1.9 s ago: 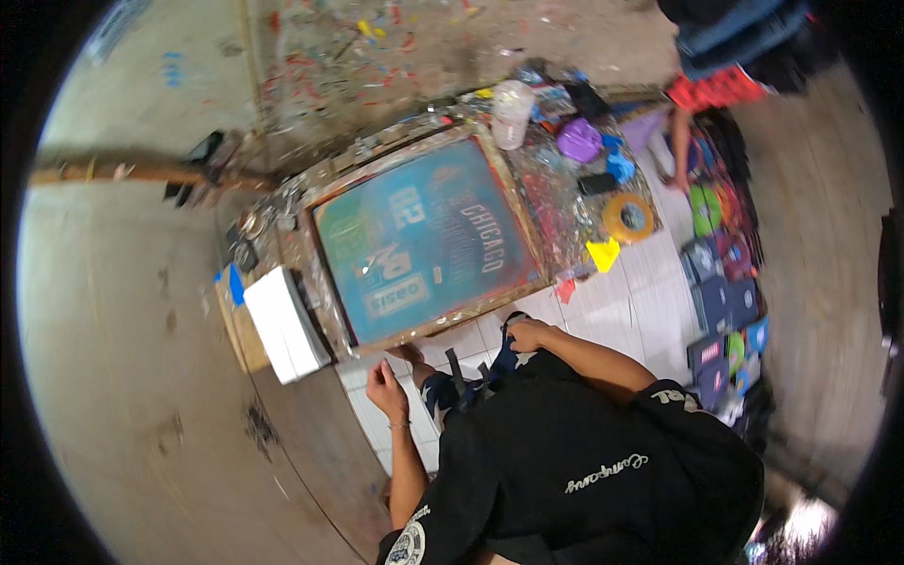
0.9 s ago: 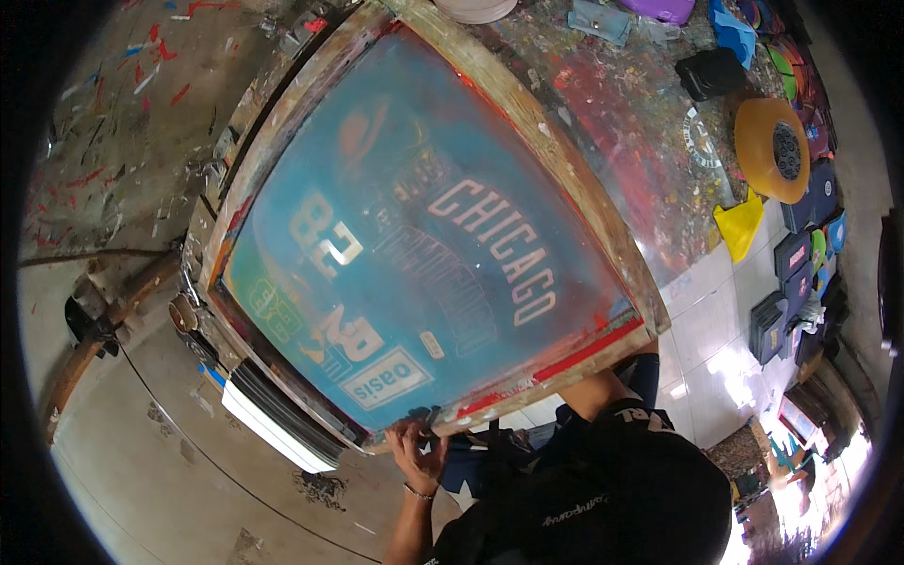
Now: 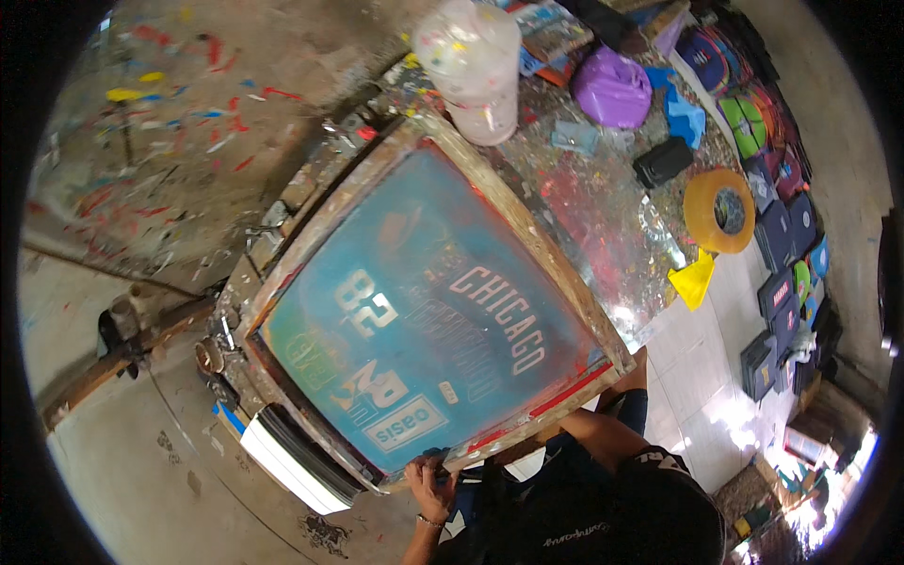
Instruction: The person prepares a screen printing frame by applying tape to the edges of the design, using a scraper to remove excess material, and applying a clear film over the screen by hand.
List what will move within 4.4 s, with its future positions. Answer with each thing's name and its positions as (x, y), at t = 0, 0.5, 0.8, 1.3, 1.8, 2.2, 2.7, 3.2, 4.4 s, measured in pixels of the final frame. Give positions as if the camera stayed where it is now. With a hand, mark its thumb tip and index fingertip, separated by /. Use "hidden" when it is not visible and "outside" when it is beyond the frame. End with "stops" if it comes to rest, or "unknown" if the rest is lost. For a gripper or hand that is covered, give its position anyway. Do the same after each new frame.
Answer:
wooden screen printing frame with blue mesh: (424, 311) (424, 311) (424, 311) (405, 318) (393, 311) (396, 310) (394, 313) (386, 314) (386, 292)
left hand: (457, 471)/(438, 459) (463, 450)/(445, 439) (419, 453)/(405, 443) (330, 413)/(298, 409) (318, 414)/(293, 409) (312, 412)/(286, 405) (307, 412)/(282, 403) (307, 410)/(281, 407) (418, 422)/(385, 407)
right hand: (511, 387)/(515, 370) (501, 451)/(500, 426) (566, 460)/(550, 449) (585, 302)/(585, 255) (563, 286)/(562, 237) (553, 295)/(558, 243) (549, 295)/(550, 245) (545, 292)/(548, 242) (535, 281)/(537, 233)

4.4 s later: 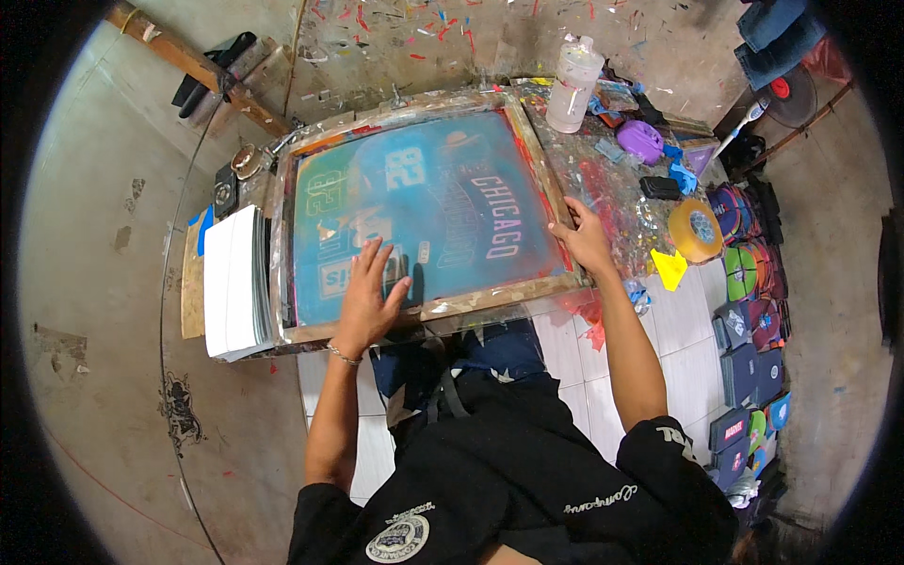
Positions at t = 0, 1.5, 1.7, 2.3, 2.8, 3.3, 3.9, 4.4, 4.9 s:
metal hinge clamp: (278, 150) (278, 150) (278, 150) (278, 150) (278, 150) (278, 150) (278, 150) (277, 142) (273, 117)
left hand: (405, 282)/(389, 249) (395, 336)/(386, 312) (397, 338)/(389, 313) (400, 342)/(396, 315) (404, 346)/(399, 318) (409, 345)/(404, 314) (331, 256)/(301, 231) (300, 150)/(289, 138) (274, 119)/(273, 121)
right hand: (550, 228)/(562, 203) (547, 232)/(560, 200) (554, 232)/(563, 201) (556, 236)/(565, 205) (562, 240)/(570, 206) (565, 241)/(571, 208) (556, 227)/(570, 191) (554, 222)/(569, 190) (558, 236)/(575, 201)

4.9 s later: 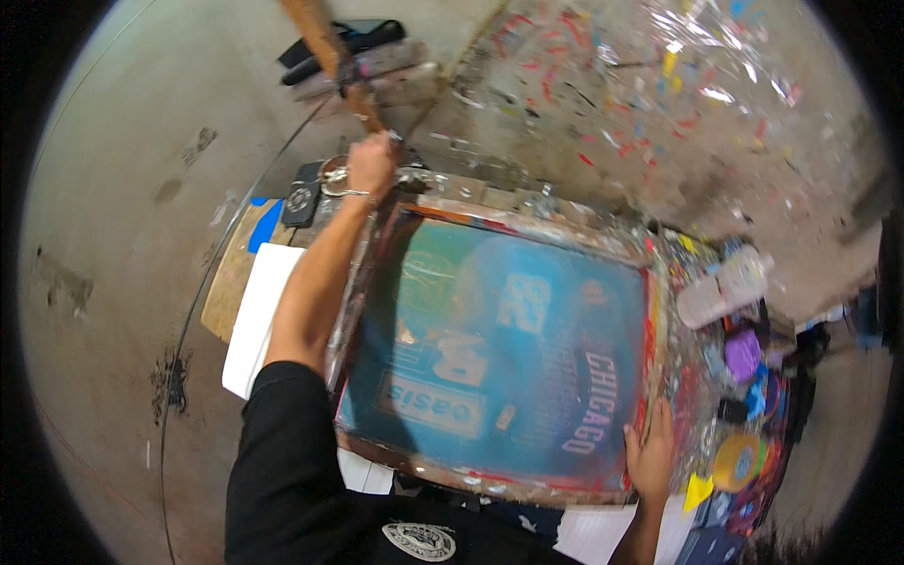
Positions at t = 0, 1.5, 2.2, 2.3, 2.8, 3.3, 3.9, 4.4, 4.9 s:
metal hinge clamp: (388, 144) (580, 423) (596, 428) (596, 420) (599, 259) (590, 245) (596, 230) (583, 223) (576, 220)
left hand: (389, 146)/(387, 148) (577, 427)/(578, 411) (577, 441)/(573, 419) (571, 439)/(570, 414) (595, 265)/(589, 249) (586, 252)/(582, 233) (604, 239)/(592, 221) (594, 241)/(586, 224) (588, 235)/(585, 221)
right hand: (628, 432)/(661, 403) (591, 408)/(600, 377) (600, 407)/(601, 380) (595, 403)/(597, 380) (594, 226)/(600, 239) (579, 222)/(594, 233) (586, 198)/(588, 220) (583, 194)/(580, 194) (561, 201)/(569, 199)

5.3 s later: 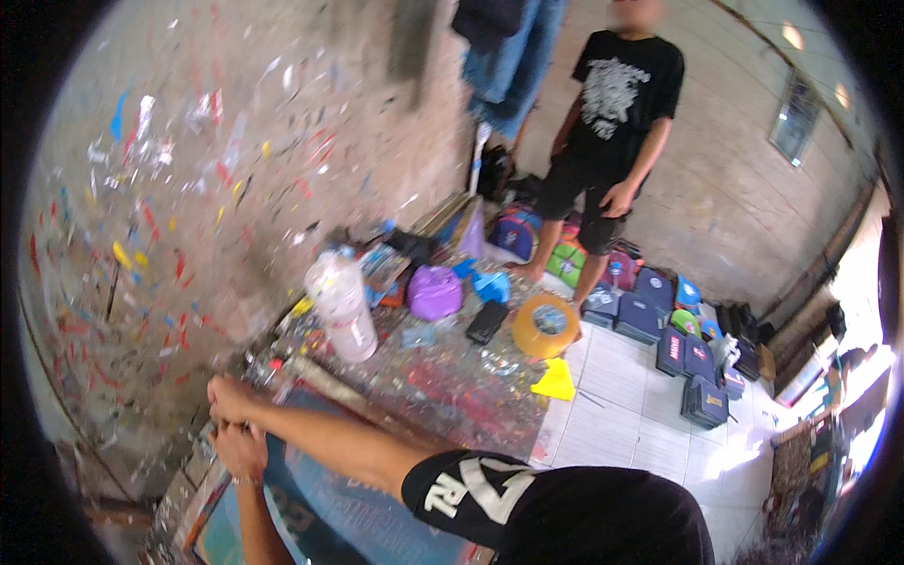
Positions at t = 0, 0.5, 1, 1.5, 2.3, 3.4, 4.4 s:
left hand: (252, 422)/(237, 412) (256, 418)/(235, 404) (263, 426)/(246, 412) (261, 426)/(246, 416) (266, 407)/(242, 400) (257, 419)/(242, 417) (259, 424)/(247, 421)
right hand: (217, 408)/(218, 403) (218, 396)/(225, 393) (219, 403)/(225, 398) (218, 402)/(228, 401) (225, 356)/(232, 364) (216, 409)/(212, 392) (214, 403)/(215, 399)

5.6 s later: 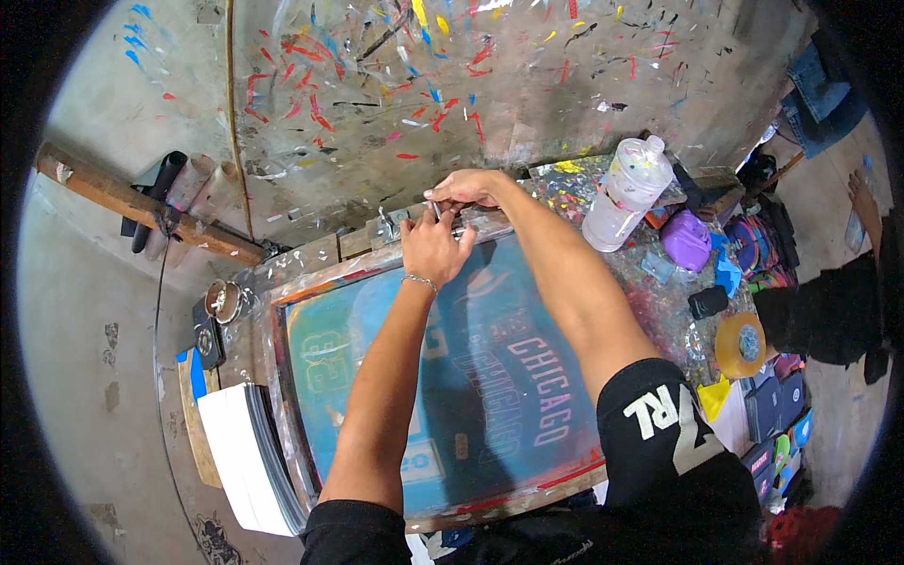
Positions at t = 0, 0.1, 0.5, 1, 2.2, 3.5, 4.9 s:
metal hinge clamp: (449, 219) (453, 219) (445, 215) (451, 214) (454, 210) (455, 236) (455, 243)
left hand: (469, 227)/(449, 207) (469, 229)/(451, 212) (465, 227)/(452, 210) (466, 225)/(450, 211) (490, 222)/(466, 213) (374, 513)/(365, 502) (400, 529)/(379, 514)
right hand: (422, 196)/(434, 212) (421, 197)/(435, 213) (410, 202)/(442, 206) (413, 200)/(439, 206) (441, 191)/(459, 201) (435, 204)/(465, 196) (604, 447)/(614, 450)

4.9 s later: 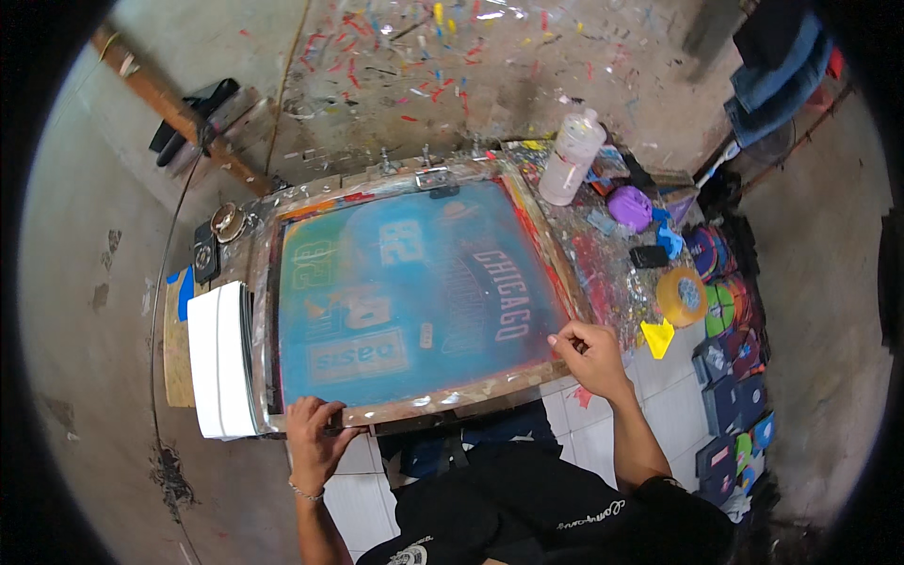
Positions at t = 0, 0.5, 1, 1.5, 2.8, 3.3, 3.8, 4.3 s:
wooden screen printing frame with blue mesh: (421, 294) (418, 294) (409, 301) (408, 300) (436, 296) (426, 302) (441, 297) (435, 295)
roll of clear yellowish tape: (682, 297) (682, 297) (682, 297) (682, 297) (682, 297) (682, 297) (683, 292) (582, 308)
left hand: (359, 432)/(341, 410) (359, 436)/(347, 418) (360, 435)/(347, 418) (360, 434)/(345, 417) (393, 433)/(375, 402) (386, 413)/(385, 422) (421, 396)/(422, 399) (517, 328)/(521, 309)
right hand: (549, 339)/(559, 347) (545, 345)/(552, 352) (489, 326)/(491, 288) (491, 334)/(496, 293) (512, 393)/(511, 372) (639, 320)/(657, 302) (660, 305)/(682, 275) (572, 363)/(606, 298)

